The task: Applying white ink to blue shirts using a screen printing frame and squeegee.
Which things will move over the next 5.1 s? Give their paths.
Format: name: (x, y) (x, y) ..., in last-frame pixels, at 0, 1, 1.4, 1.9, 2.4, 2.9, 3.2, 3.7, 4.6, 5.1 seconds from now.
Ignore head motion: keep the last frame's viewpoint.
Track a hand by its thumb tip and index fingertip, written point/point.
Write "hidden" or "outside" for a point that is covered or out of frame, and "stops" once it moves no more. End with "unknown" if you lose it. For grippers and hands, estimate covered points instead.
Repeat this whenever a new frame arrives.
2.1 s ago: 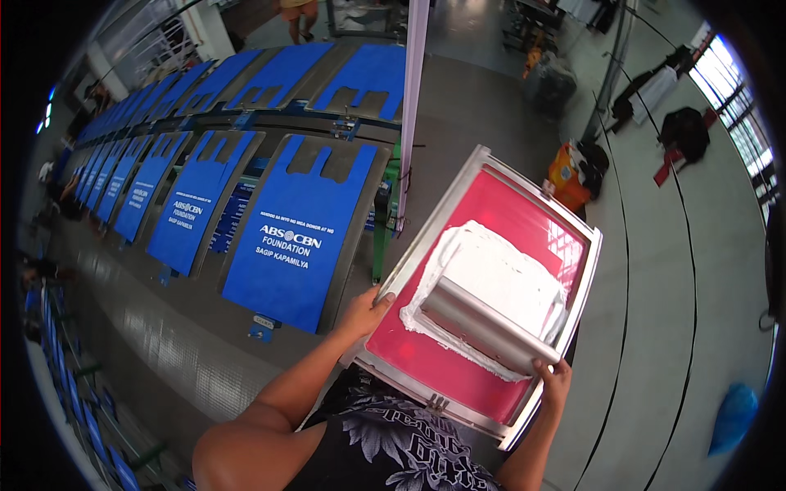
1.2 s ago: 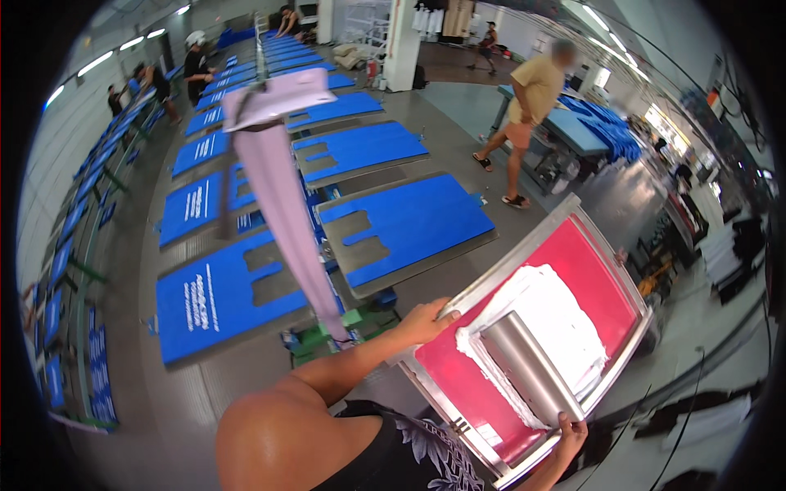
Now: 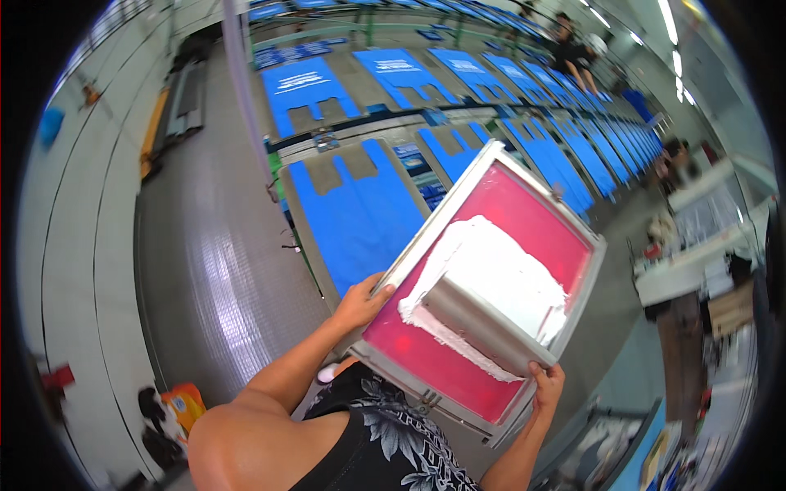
pink screen printing frame with metal border: (476, 292) (393, 249) (381, 235) (385, 234) (387, 235) (381, 232) (381, 237) (382, 236) (378, 235) (375, 249)
metal squeegee: (485, 324) (407, 262) (388, 241) (395, 243) (406, 257) (405, 272) (399, 265) (413, 289) (367, 206) (354, 208)
left hand: (392, 287)/(384, 272) (336, 320)/(330, 321) (328, 289)/(320, 295) (334, 287)/(322, 292) (365, 276)/(363, 269) (367, 307)/(363, 287) (362, 291)/(361, 275) (374, 316)/(372, 299) (339, 222)/(329, 213) (430, 343)/(430, 359)
right hand: (531, 364)/(538, 355) (452, 243)/(447, 237) (431, 223)/(427, 218) (436, 226)/(432, 220) (454, 246)/(443, 241) (453, 256)/(439, 248) (447, 251)/(431, 243) (459, 271)/(442, 263) (411, 194)/(398, 191) (401, 191)/(386, 184)

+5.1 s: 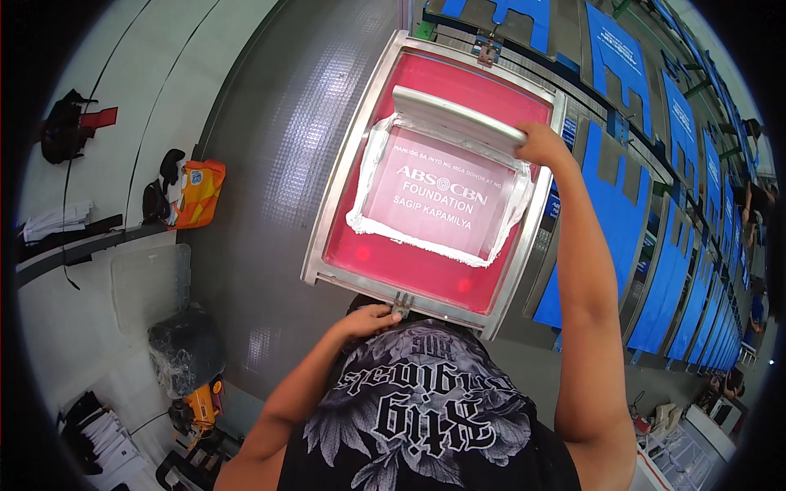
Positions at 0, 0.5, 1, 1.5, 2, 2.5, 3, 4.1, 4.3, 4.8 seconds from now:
pink screen printing frame with metal border: (440, 183) (409, 186) (389, 209) (366, 197) (504, 240) (451, 209) (462, 190) (451, 188) (450, 182) (454, 180)
metal squeegee: (458, 123) (402, 192) (373, 253) (356, 217) (516, 275) (451, 245) (464, 202) (452, 182) (435, 254) (464, 164)
left hand: (400, 319)/(389, 329) (390, 309)/(385, 325) (363, 314)/(354, 326) (263, 212)/(269, 205) (389, 233)/(391, 218) (324, 235)/(328, 225) (350, 190)/(352, 187) (392, 183)/(402, 165) (363, 251)/(377, 232) (406, 156)/(412, 140)
right hand: (523, 151)/(516, 131) (460, 216)/(446, 193) (430, 283)/(439, 267) (414, 240)/(425, 232) (563, 333)/(576, 318) (519, 274)/(525, 260) (521, 233)/(526, 222) (508, 215)/(505, 198) (504, 286)/(497, 264) (530, 197)/(522, 177)

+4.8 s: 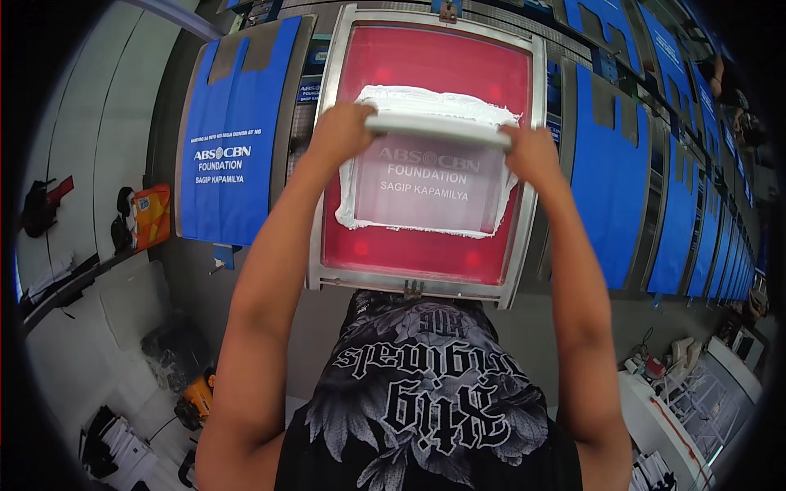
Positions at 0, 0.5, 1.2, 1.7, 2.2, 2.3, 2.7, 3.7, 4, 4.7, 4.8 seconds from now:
pink screen printing frame with metal border: (429, 151) (430, 144) (423, 157) (405, 167) (391, 147) (389, 145) (365, 145) (442, 144) (496, 171) (452, 161) (451, 159)
metal squeegee: (436, 131) (439, 114) (430, 104) (408, 105) (392, 134) (382, 218) (359, 204) (448, 184) (518, 200) (458, 198) (456, 195)
left hand: (372, 136)/(375, 118) (385, 116)/(376, 104) (372, 111)/(364, 92) (393, 311)/(386, 316) (399, 298)/(393, 314) (395, 292)/(389, 309) (369, 274)/(362, 291) (327, 188)/(325, 173) (400, 193)/(392, 179) (341, 203)/(338, 195) (340, 199)/(337, 192)
right hand: (515, 154)/(502, 134) (513, 135)/(502, 120) (509, 123)/(491, 106) (486, 119)/(471, 102) (467, 155)/(446, 132) (447, 230)/(429, 209) (437, 220)/(435, 198) (521, 209)/(525, 196) (580, 233)/(582, 219) (529, 216)/(529, 202) (528, 211)/(528, 199)

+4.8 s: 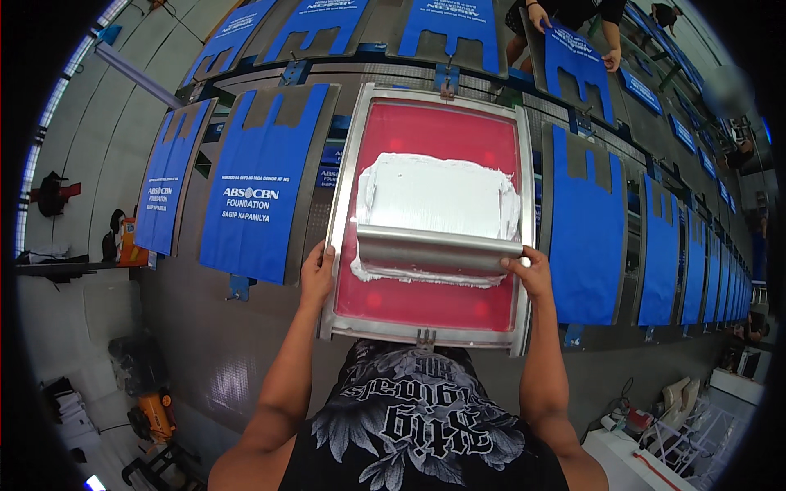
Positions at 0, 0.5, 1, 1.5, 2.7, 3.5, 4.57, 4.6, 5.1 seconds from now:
pink screen printing frame with metal border: (432, 215) (431, 208) (436, 211) (432, 211) (428, 220) (427, 215) (398, 238) (400, 232) (380, 189)
metal squeegee: (437, 249) (435, 229) (443, 242) (430, 272) (436, 199) (420, 285) (405, 176) (408, 168) (361, 261)
left hand: (331, 248)/(329, 241) (326, 219)/(324, 217) (336, 230)/(330, 226) (359, 258)/(349, 230) (383, 201)/(385, 182) (351, 282)/(360, 270) (385, 363)/(380, 372) (385, 361)/(379, 372) (377, 332)/(374, 350)
right hand: (505, 262)/(506, 251) (502, 244)/(504, 233) (509, 250)/(510, 238) (505, 289)/(504, 274) (501, 217)/(491, 197) (493, 302)/(482, 284) (466, 190)/(457, 170) (464, 184)/(455, 163) (418, 279)/(404, 259)

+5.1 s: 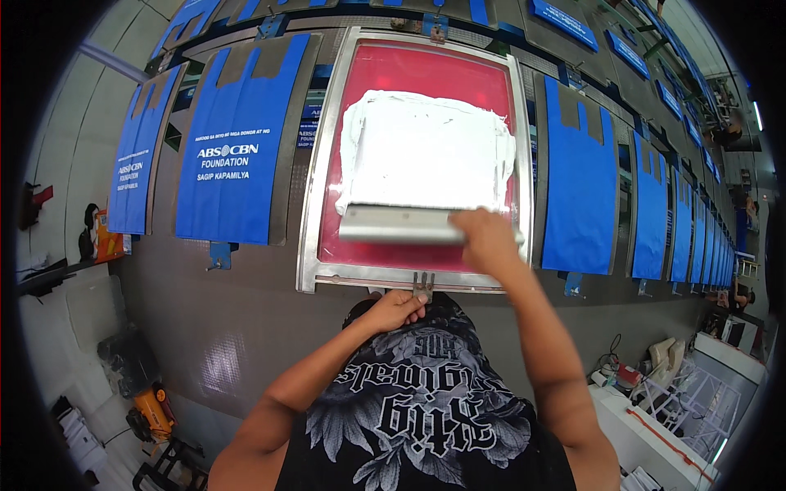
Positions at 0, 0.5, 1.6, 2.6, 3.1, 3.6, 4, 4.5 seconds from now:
pink screen printing frame with metal border: (422, 153) (374, 161) (455, 180) (459, 172) (450, 176) stops
metal squeegee: (411, 225) (366, 207) (463, 216) (470, 189) (468, 230) (461, 226) (466, 161) (460, 193)
left hand: (425, 296)/(420, 316) (362, 286)/(354, 303) (348, 221)/(346, 212) (373, 190)/(362, 187) (408, 226)/(413, 213) (393, 239)/(402, 215) (412, 160)/(416, 147) (402, 202)/(407, 184)
right hand: (471, 239)/(455, 221) (434, 221)/(439, 201) (528, 234)/(531, 219) (529, 204)/(529, 189) (528, 251)/(518, 235) (526, 242)/(516, 224) (525, 176)/(515, 161) (520, 213)/(510, 193)

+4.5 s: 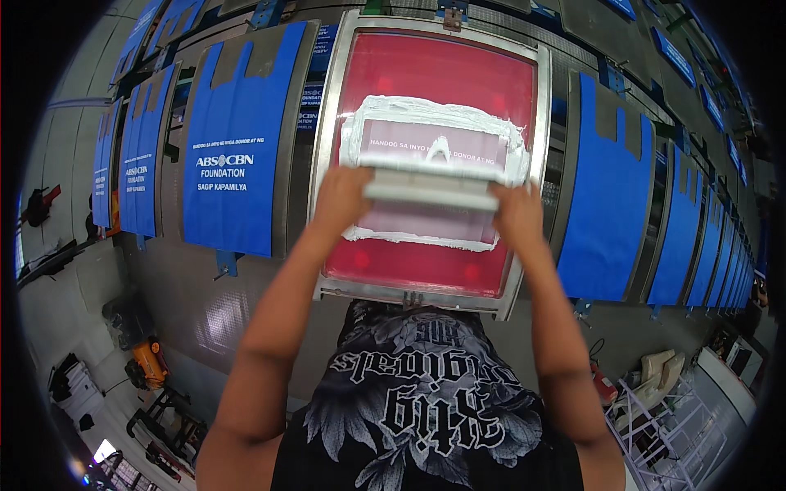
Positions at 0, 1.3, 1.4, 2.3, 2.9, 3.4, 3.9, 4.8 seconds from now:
pink screen printing frame with metal border: (431, 162) (421, 168) (425, 169) (395, 180) (383, 190) (476, 210) (428, 176) (428, 163)
metal squeegee: (431, 188) (428, 104) (430, 104) (379, 247) (389, 217) (482, 251) (437, 199) (425, 231)
left hand: (364, 197)/(370, 179) (404, 319)/(394, 324) (412, 313)/(410, 324) (386, 300)/(376, 316) (284, 224)/(282, 214) (365, 243)/(360, 229) (318, 206)/(309, 195) (356, 236)/(340, 198)
right hand: (504, 213)/(494, 189) (508, 127)/(492, 107) (502, 128)/(486, 106) (449, 265)/(449, 244) (455, 242)/(459, 227) (542, 282)/(546, 267) (507, 224)/(514, 212) (501, 254)/(502, 233)

